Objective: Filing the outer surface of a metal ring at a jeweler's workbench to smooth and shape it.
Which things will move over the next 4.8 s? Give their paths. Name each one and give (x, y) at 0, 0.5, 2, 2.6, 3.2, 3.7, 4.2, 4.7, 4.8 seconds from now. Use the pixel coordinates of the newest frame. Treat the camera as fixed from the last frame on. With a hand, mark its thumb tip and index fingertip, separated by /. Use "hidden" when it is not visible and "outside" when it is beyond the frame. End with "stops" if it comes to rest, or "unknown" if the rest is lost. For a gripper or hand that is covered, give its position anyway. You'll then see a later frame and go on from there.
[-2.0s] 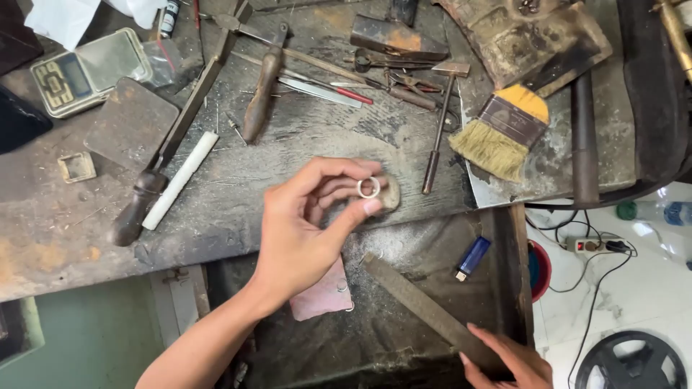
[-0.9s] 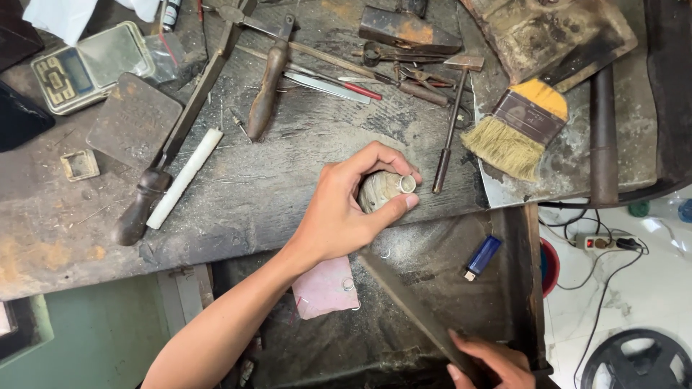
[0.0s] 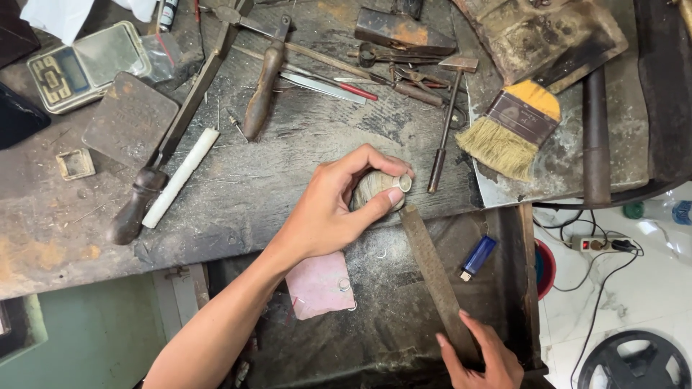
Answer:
large flat metal file: (438, 283) (444, 268) (422, 144) (443, 264) stops
left hand: (399, 193)/(399, 177) (397, 188)/(397, 177) (399, 188)/(386, 184) (397, 191)/(377, 193) (397, 192)/(394, 168) (398, 193)/(391, 167) (394, 197)/(387, 171) (393, 189)/(391, 168) (392, 188)/(395, 170)
right hand: (440, 332)/(462, 312) (461, 342)/(455, 314) (444, 238)/(449, 206) (444, 319)/(463, 304) (440, 318)/(461, 296) (470, 278)/(476, 261) (417, 192)/(412, 186) (452, 291)/(465, 270) (453, 311)/(469, 285)

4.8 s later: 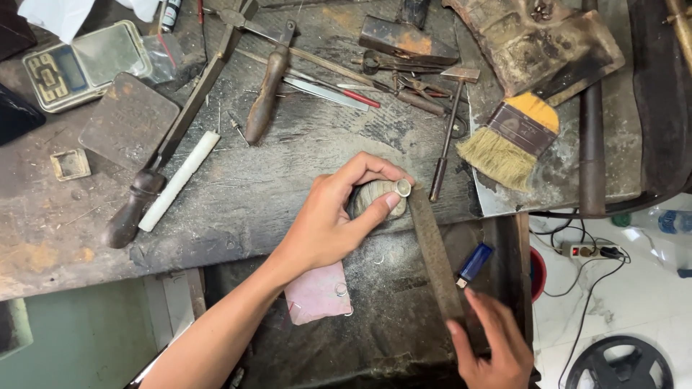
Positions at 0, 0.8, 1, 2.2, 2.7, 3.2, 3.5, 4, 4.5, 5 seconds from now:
large flat metal file: (438, 268) (434, 271) (433, 265) (437, 271) (389, 124) (442, 252) (435, 256) (382, 114) (435, 270) (382, 121)
left hand: (397, 197)/(399, 179) (400, 198)/(387, 193) (398, 195)/(380, 196) (396, 195)/(383, 195) (400, 199)/(388, 196) (398, 197)/(384, 197) (395, 198)/(381, 196) (397, 199)/(385, 196) (397, 194)/(379, 198) (399, 199)/(388, 198)
right hand: (451, 318)/(467, 293) (459, 349)/(456, 320) (459, 337)/(456, 311) (467, 356)/(459, 322) (411, 217)/(417, 180) (463, 330)/(468, 302) (455, 334)/(457, 304) (411, 209)/(412, 174) (461, 351)/(458, 320) (409, 216)/(413, 178)

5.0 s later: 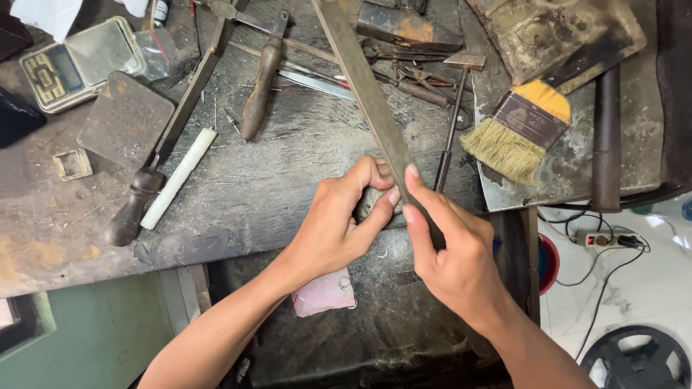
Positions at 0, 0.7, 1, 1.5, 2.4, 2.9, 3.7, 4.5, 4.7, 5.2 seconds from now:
large flat metal file: (376, 113) (452, 259) (439, 266) (440, 264) (441, 266) (441, 266) (432, 231) (437, 168) (441, 263) (385, 138)
left hand: (394, 195)/(383, 194) (393, 191)/(388, 173) (388, 182)/(392, 171) (388, 179)/(390, 171) (394, 192)/(389, 181) (394, 191)/(380, 185) (394, 192)/(378, 191) stops
right hand: (406, 212)/(409, 173) (461, 326)/(474, 302) (448, 323)/(467, 305) (447, 319)/(466, 303) (452, 329)/(461, 305) (467, 340)/(462, 313) (454, 311)/(457, 278) (458, 261)/(465, 228) (474, 342)/(469, 311) (415, 228)/(420, 191)

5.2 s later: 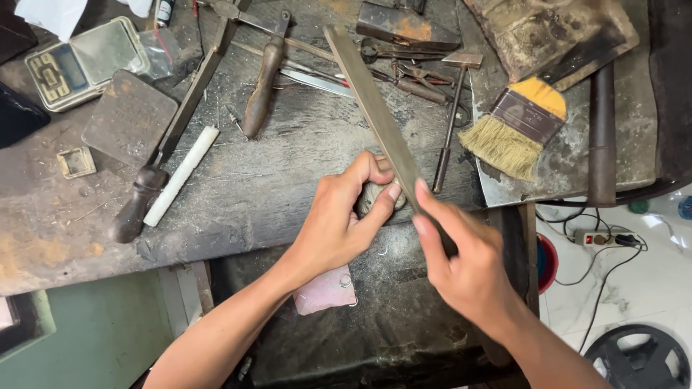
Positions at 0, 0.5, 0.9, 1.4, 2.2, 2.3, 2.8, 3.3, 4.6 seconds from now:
large flat metal file: (387, 135) (426, 154) (444, 245) (438, 248) (438, 251) (438, 251) (446, 255) (439, 252) (383, 125)
right hand: (417, 223)/(422, 186) (439, 244)/(454, 212) (444, 308)/(470, 288) (438, 307)/(466, 287) (433, 310)/(462, 283) (432, 313)/(462, 286) (463, 328)/(465, 302) (467, 327)/(465, 298) (415, 212)/(416, 173)

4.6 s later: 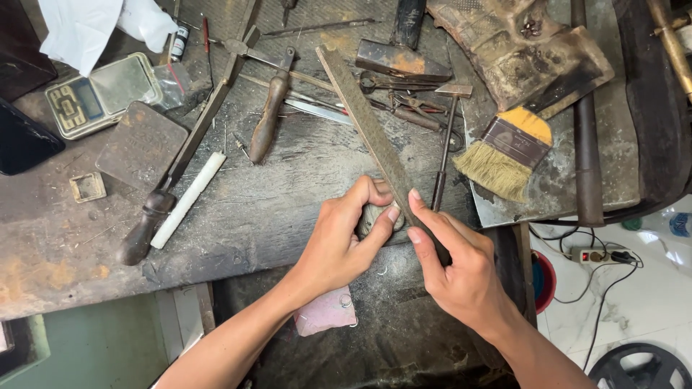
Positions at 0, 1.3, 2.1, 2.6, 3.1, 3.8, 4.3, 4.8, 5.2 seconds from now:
large flat metal file: (381, 151) (380, 150) (382, 153) (442, 245) (451, 282) (422, 231) (370, 139) (439, 283) (377, 150)
right hand: (413, 233)/(413, 196) (412, 233)/(413, 196) (414, 232)/(416, 196) (457, 315)/(470, 288) (464, 353)/(471, 328) (444, 304)/(448, 268) (405, 220)/(404, 183) (473, 358)/(470, 329) (406, 231)/(409, 193)

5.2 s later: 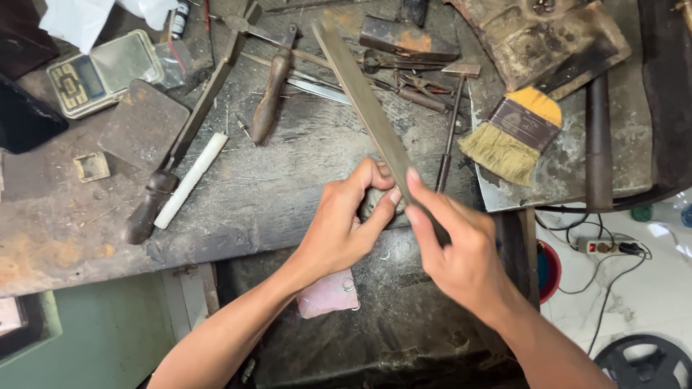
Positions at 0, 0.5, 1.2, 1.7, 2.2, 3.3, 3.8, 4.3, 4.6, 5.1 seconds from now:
small silver ring: (401, 183) (403, 183) (401, 183) (399, 182) hidden hidden (403, 185) (350, 198) (328, 209) (328, 209)
large flat metal file: (381, 130) (446, 224) (375, 120) (445, 263) (368, 116) (370, 120) (455, 262) (440, 264) stops
left hand: (396, 193)/(384, 195) (394, 193)/(382, 195) (397, 195)/(388, 197) (395, 192)/(380, 195) (394, 196)/(386, 195) (396, 195)/(385, 196) (395, 193)/(383, 196) (348, 212)/(349, 207) (282, 202)/(279, 186) outside
right hand: (409, 213)/(413, 174) (468, 301)/(474, 268) (405, 204)/(405, 173) (473, 340)/(471, 312) (404, 198)/(403, 172) (411, 206)/(410, 168) (475, 332)/(482, 306) (447, 320)/(460, 300) stops

